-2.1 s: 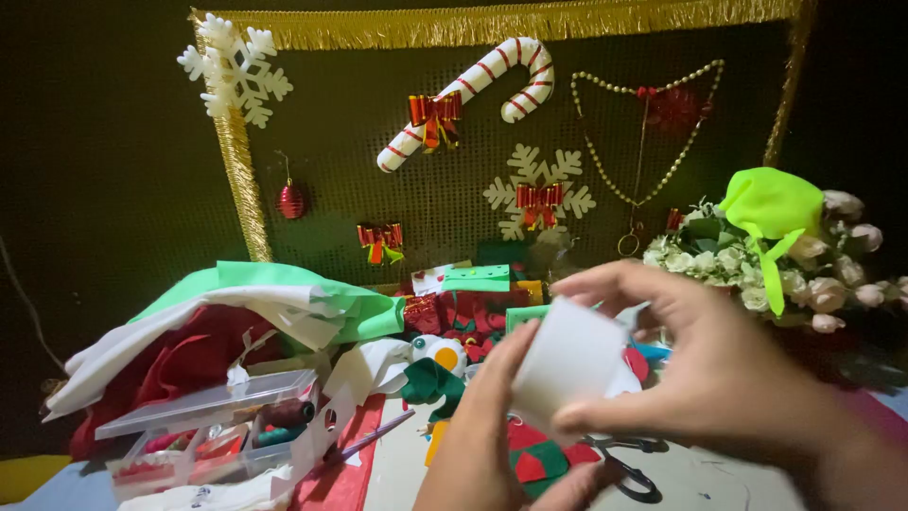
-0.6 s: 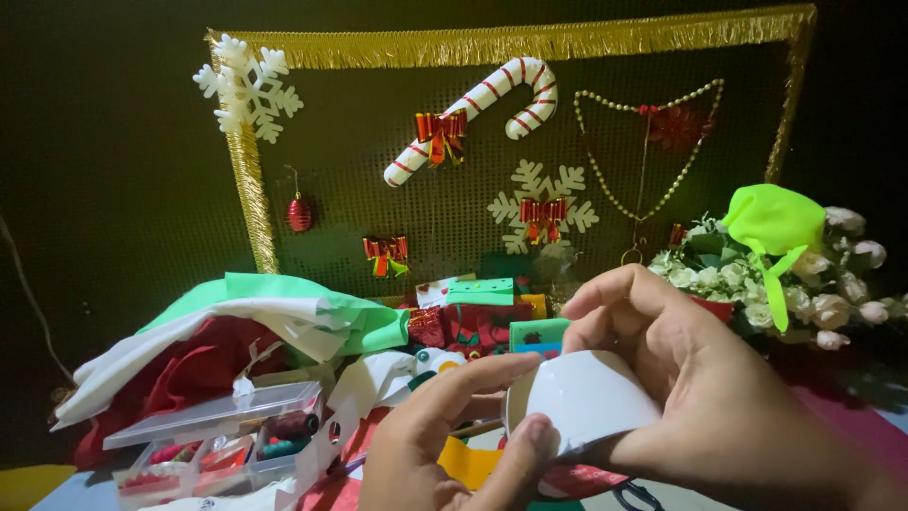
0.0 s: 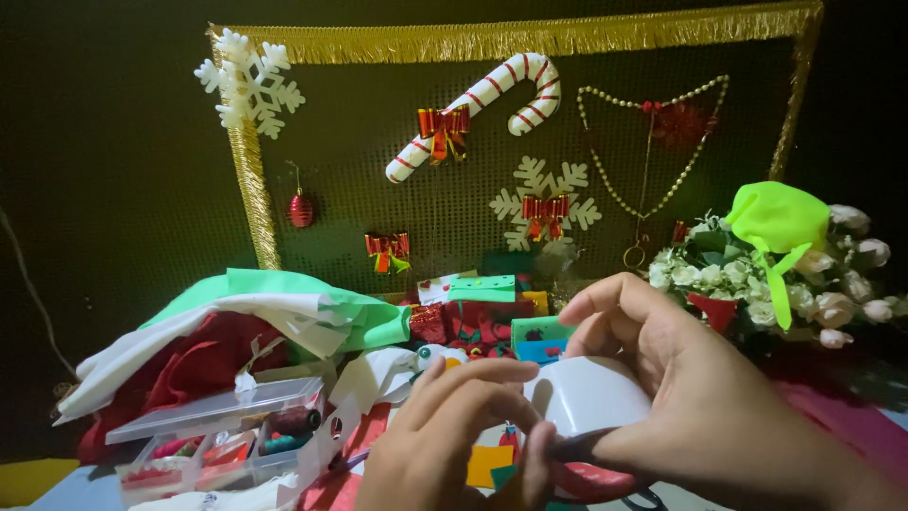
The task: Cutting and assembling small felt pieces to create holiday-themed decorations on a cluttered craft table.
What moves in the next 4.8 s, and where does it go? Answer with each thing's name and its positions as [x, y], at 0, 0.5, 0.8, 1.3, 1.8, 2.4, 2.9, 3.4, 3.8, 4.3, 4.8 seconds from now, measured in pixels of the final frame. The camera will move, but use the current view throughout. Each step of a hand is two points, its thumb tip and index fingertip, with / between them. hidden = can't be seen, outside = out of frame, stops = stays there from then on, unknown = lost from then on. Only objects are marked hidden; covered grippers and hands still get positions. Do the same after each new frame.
white tape roll: [589, 409] [584, 419] [587, 433] [591, 439] [537, 457] [507, 460] [543, 489] [521, 510] outside outside outside
left hand: [537, 430]/[527, 429] [530, 424]/[523, 429] [528, 406]/[538, 384] [530, 406]/[534, 395] [465, 373]/[467, 353] [480, 385]/[484, 415] outside/[543, 420] outside/[510, 452] outside/[517, 444] [507, 499]/[506, 425] [490, 449]/[529, 474]
right hand: [558, 447]/[557, 330] [550, 453]/[558, 329] [585, 473]/[554, 331] [596, 471]/[557, 326] [536, 384]/[545, 400] [498, 438]/[479, 403] [538, 398]/[566, 411] [549, 397]/[478, 418] [496, 500]/[504, 451] [512, 490]/[524, 451] [551, 444]/[543, 440]

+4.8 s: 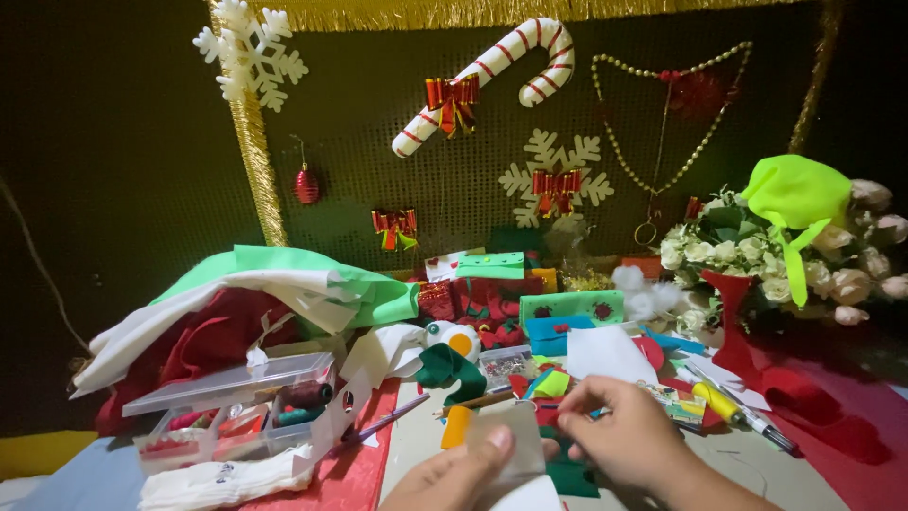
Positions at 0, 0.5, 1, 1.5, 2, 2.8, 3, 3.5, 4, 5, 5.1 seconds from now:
white tape roll: [528, 500] [528, 499] outside [550, 507] [549, 495] [542, 491] [540, 486] [529, 490] [531, 496] [544, 498] [543, 503]
small red felt piece: hidden [538, 370] [537, 401] [542, 413] [542, 409] [532, 400] [525, 400] [527, 401] [525, 411] stops
left hand: [511, 424]/[549, 448] [514, 411]/[534, 426] [523, 414]/[560, 450] [530, 441]/[563, 442] [532, 439]/[561, 432] [531, 439]/[555, 408] [528, 437]/[549, 400] [518, 415]/[541, 404] [534, 423]/[545, 445] [533, 425]/[540, 389] [545, 436]/[545, 384]
right hand: [567, 419]/[559, 415] [559, 366]/[553, 316] [547, 403]/[546, 335] [556, 405]/[548, 344] [550, 398]/[542, 333] [536, 410]/[532, 351] [529, 399]/[517, 369] [542, 352]/[518, 364] [518, 378]/[520, 404] [648, 473]/[668, 453] [662, 475]/[671, 457]

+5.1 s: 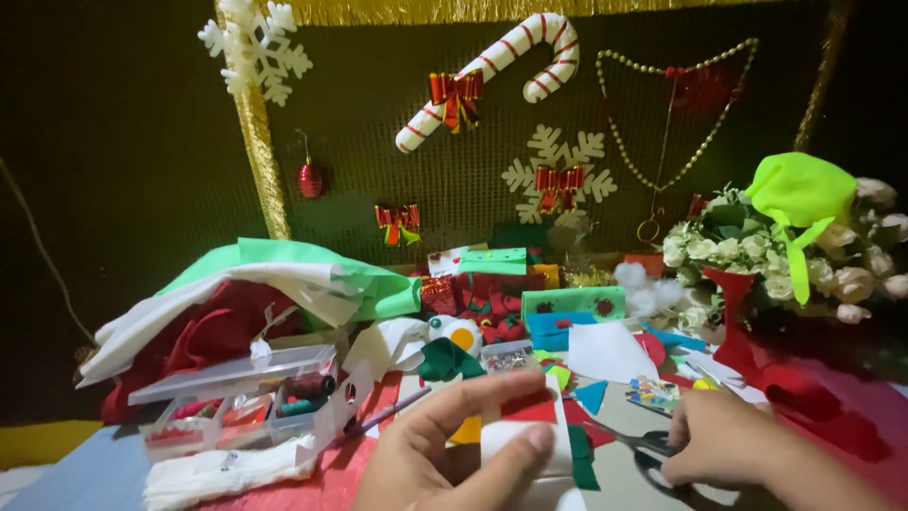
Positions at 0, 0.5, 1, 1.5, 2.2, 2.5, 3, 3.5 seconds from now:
white tape roll: [550, 497] outside outside outside outside outside outside outside
small red felt piece: [529, 406] [523, 405] [528, 403] [539, 405] [541, 406] [540, 407] [549, 407] [554, 408]
black-handled scissors: [638, 447] [707, 427] [696, 432] [655, 439] [656, 432] [659, 431] [649, 432] [638, 435]
left hand: [553, 431]/[553, 380] [550, 448]/[540, 369] [560, 450]/[544, 363] [565, 451]/[552, 366] [570, 453]/[558, 364] [572, 454]/[559, 367] [576, 456]/[568, 369] [583, 462]/[577, 374]
right hand: [665, 472]/[675, 455] [733, 481]/[738, 439] [711, 484]/[735, 457] [694, 489]/[687, 465] [690, 480]/[701, 459] [686, 479]/[707, 445] [673, 477]/[704, 448] [652, 484]/[692, 453]

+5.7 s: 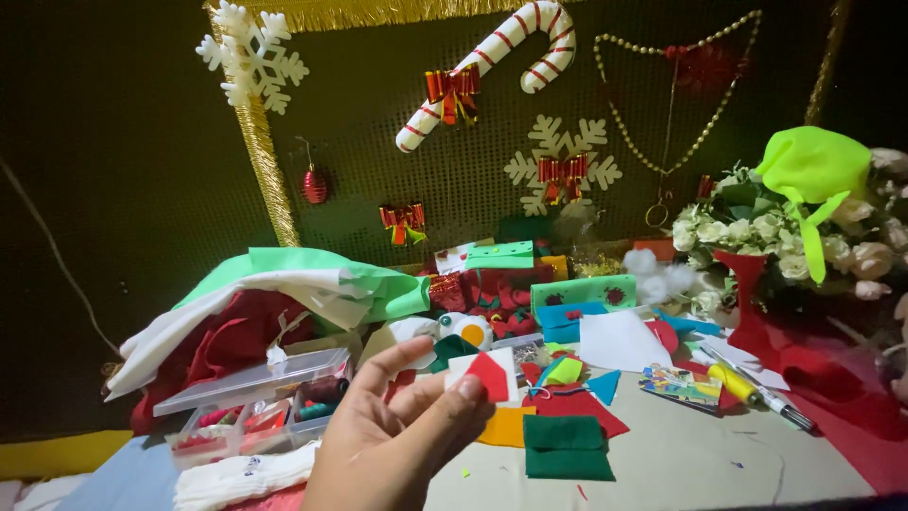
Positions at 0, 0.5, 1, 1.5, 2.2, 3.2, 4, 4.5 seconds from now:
small red felt piece: [488, 378] [513, 348] [509, 284] [522, 292] [524, 294] [522, 296] [523, 302] [526, 310]
left hand: [467, 379]/[438, 344] [496, 353]/[463, 318] [505, 277]/[504, 275] [516, 290]/[487, 275] [517, 288]/[486, 277] [513, 278]/[482, 272] [520, 287]/[486, 275] [526, 297]/[480, 288]

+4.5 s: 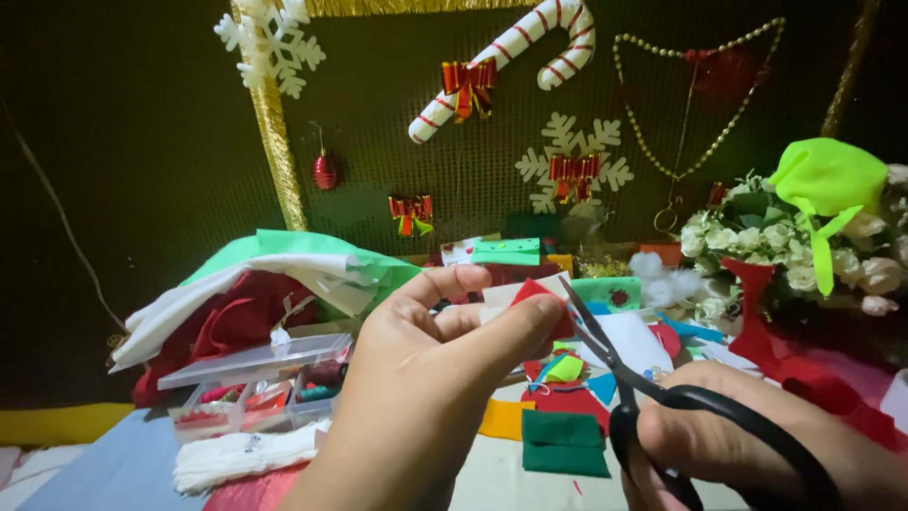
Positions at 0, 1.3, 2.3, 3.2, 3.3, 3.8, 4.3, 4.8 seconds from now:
small red felt piece: [545, 305] [581, 353] [578, 352] [575, 353] [575, 354] [531, 328] [533, 339] [536, 349]
black-handled scissors: [633, 386] [650, 399] [650, 402] [664, 417] [664, 417] [661, 351] [658, 367] [667, 368]
left hand: [546, 293]/[498, 282] [597, 321]/[518, 322] [587, 336]/[513, 337] [581, 344]/[506, 336] [583, 337]/[501, 337] [586, 333]/[530, 340] [551, 340]/[518, 338] [570, 360]/[533, 336]
right hand: [623, 421]/outside [649, 436]/outside [639, 441]/outside [639, 474]/[762, 486] [639, 477]/[764, 484] [646, 369]/[670, 487] [644, 389]/outside [648, 395]/outside

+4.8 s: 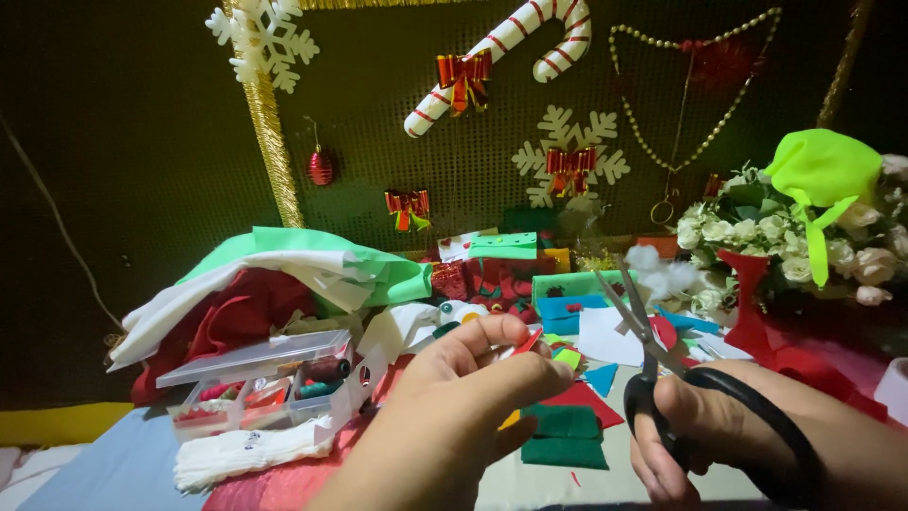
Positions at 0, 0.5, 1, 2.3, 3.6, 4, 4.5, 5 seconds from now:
small red felt piece: [528, 343] [523, 325] [516, 314] [535, 310] [550, 315] [547, 317] [533, 326] [515, 320]
black-handled scissors: [658, 361] [653, 374] [643, 346] [623, 408] [616, 405] [616, 407] [619, 417] [614, 425]
left hand: [561, 354]/[525, 330] [526, 312]/[506, 304] [549, 327]/[492, 309] [517, 299]/[464, 314] [533, 302]/[460, 332] [529, 305]/[459, 332] [534, 312]/[462, 316] [525, 313]/[453, 319]
right hand: [639, 387]/[665, 507] [609, 418]/outside [653, 482]/[622, 402] [581, 445]/outside [565, 440]/outside [570, 446]/outside [593, 454]/outside [592, 469]/[656, 505]

